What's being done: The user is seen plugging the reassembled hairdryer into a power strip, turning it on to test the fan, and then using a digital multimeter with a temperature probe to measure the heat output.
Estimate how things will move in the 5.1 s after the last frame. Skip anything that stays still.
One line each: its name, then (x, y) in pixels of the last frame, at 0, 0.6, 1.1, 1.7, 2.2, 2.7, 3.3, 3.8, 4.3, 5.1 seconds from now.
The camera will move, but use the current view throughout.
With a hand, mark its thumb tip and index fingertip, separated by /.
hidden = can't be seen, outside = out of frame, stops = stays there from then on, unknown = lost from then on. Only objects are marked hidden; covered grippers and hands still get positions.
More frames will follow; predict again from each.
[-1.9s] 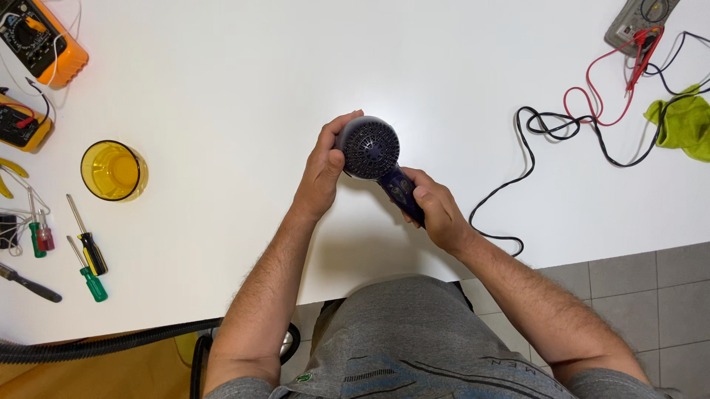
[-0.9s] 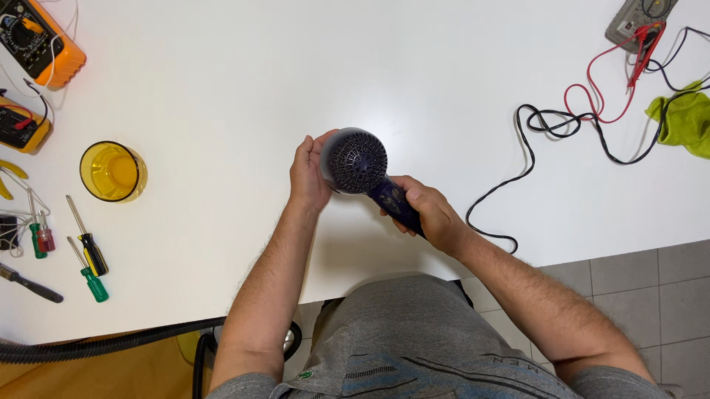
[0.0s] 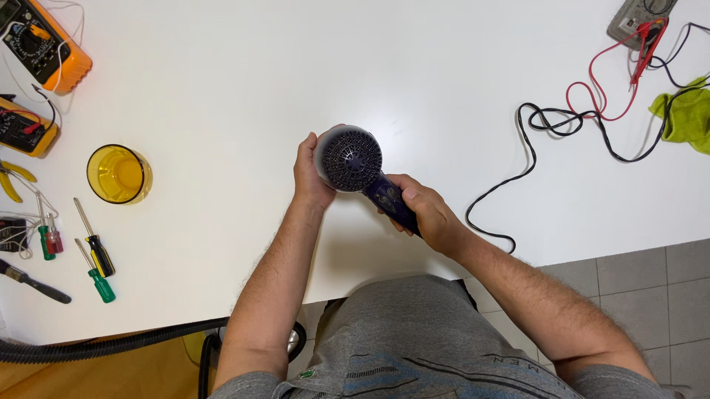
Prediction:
dark purple hairdryer: (354, 163) (356, 158) (362, 157) (364, 153) (362, 153) (362, 153) (389, 136) (396, 128) (403, 114) (416, 93)
left hand: (312, 136)/(338, 128) (313, 137)/(335, 132) (314, 131)/(342, 125) (315, 130)/(343, 124) (313, 131)/(342, 123) (307, 131)/(338, 123) (363, 191)/(340, 122) (379, 174)/(351, 127) (307, 136)/(325, 126) (115, 108)/(100, 97)
right hand: (405, 189)/(374, 186) (407, 182)/(376, 185) (400, 182)/(386, 193) (406, 180)/(386, 192) (402, 181)/(383, 191) (401, 180)/(379, 188) (415, 177)/(400, 175) (405, 178)/(418, 160) (410, 164)/(427, 143) (412, 138)/(427, 128)

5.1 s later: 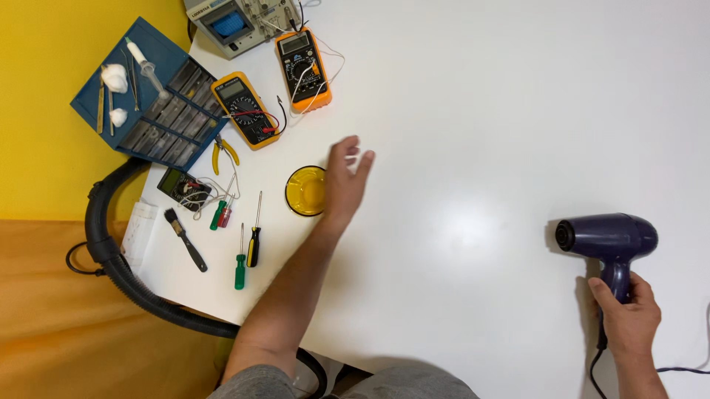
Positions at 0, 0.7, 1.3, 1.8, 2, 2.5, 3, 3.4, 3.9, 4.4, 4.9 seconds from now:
dark purple hairdryer: (614, 241) (647, 234) (652, 232) (667, 234) (675, 235) (681, 241) stops
orange and black digital multimeter: (303, 71) (302, 65) (334, 84) (421, 164) (435, 182) (452, 213) stops
white wire temperature probe: (339, 64) (344, 55) (342, 40) (462, 106) (515, 163) (550, 191) (508, 283) (494, 330) (478, 385) (467, 323) (462, 323)
left hand: (369, 154)/(358, 140) (329, 86)/(282, 69) (356, 103)/(306, 75) (438, 201)/(408, 156) (457, 220)/(421, 178) (473, 255)/(448, 231) (453, 304)/(462, 311) (428, 304)/(437, 307) (459, 318)/(456, 317) (440, 255)/(431, 240) (436, 192)/(428, 196)
right hand: (596, 280)/(614, 277) (618, 265)/(632, 274) (625, 264)/(638, 271) (646, 271)/(675, 266) (655, 277)/(679, 271) (630, 272)/(637, 265) (512, 192)/(534, 194) (515, 225)/(515, 223) (494, 301)/(495, 295) (508, 300)/(504, 291) (486, 303)/(487, 298)

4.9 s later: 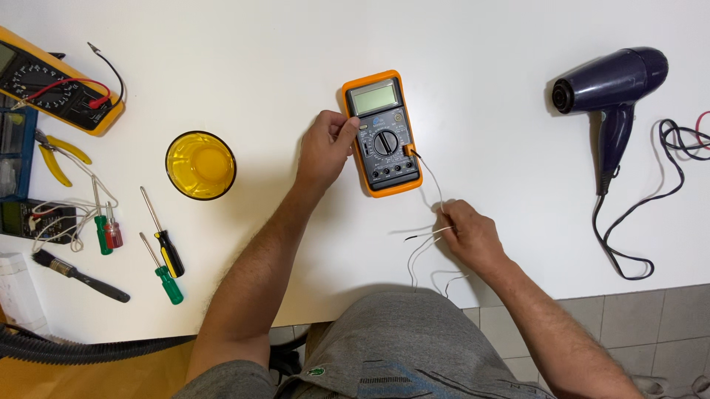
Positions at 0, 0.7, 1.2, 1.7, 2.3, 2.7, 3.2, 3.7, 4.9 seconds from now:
orange and black digital multimeter: (382, 134) (381, 135) (381, 135) (372, 127) (360, 120) (360, 120) (360, 120) (360, 120) (371, 119)
white wire temperature probe: (424, 243) (417, 230) (416, 231) (411, 227) (471, 285) (442, 302) (388, 274) (459, 245) (468, 217)
left hand: (354, 119)/(347, 124) (359, 124)/(347, 120) (357, 124)/(348, 121) (352, 144)/(346, 135) (407, 213)/(417, 211) (503, 223)/(512, 205) (521, 233)/(527, 224) (455, 190)/(449, 177) (423, 147)/(335, 114)
right hand: (441, 218)/(441, 213) (430, 211)/(422, 175) (429, 210)/(421, 174) (412, 208)/(411, 169) (503, 227)/(487, 232) (477, 242)/(468, 247) (495, 244)/(493, 248) (505, 185)/(502, 193) (530, 136)/(527, 143)

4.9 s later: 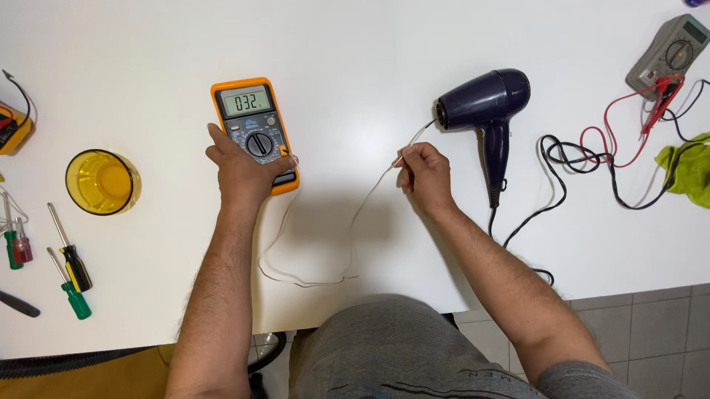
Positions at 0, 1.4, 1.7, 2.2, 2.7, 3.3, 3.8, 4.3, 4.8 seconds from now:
orange and black digital multimeter: (255, 135) (261, 112) (259, 112) (263, 111) (263, 110) (266, 110) (269, 114) (294, 98) (333, 89)
white wire temperature probe: (353, 227) (348, 219) (348, 216) (349, 215) (350, 215) (351, 216) (348, 223) (349, 219) (351, 212)
left hand: (298, 160)/(210, 130) (255, 128)/(231, 105) (258, 132)/(228, 110) (263, 130)/(232, 107) (264, 129)/(231, 106) (264, 130)/(233, 107) (259, 131)/(231, 106) (286, 119)/(257, 90) (329, 106)/(302, 75)

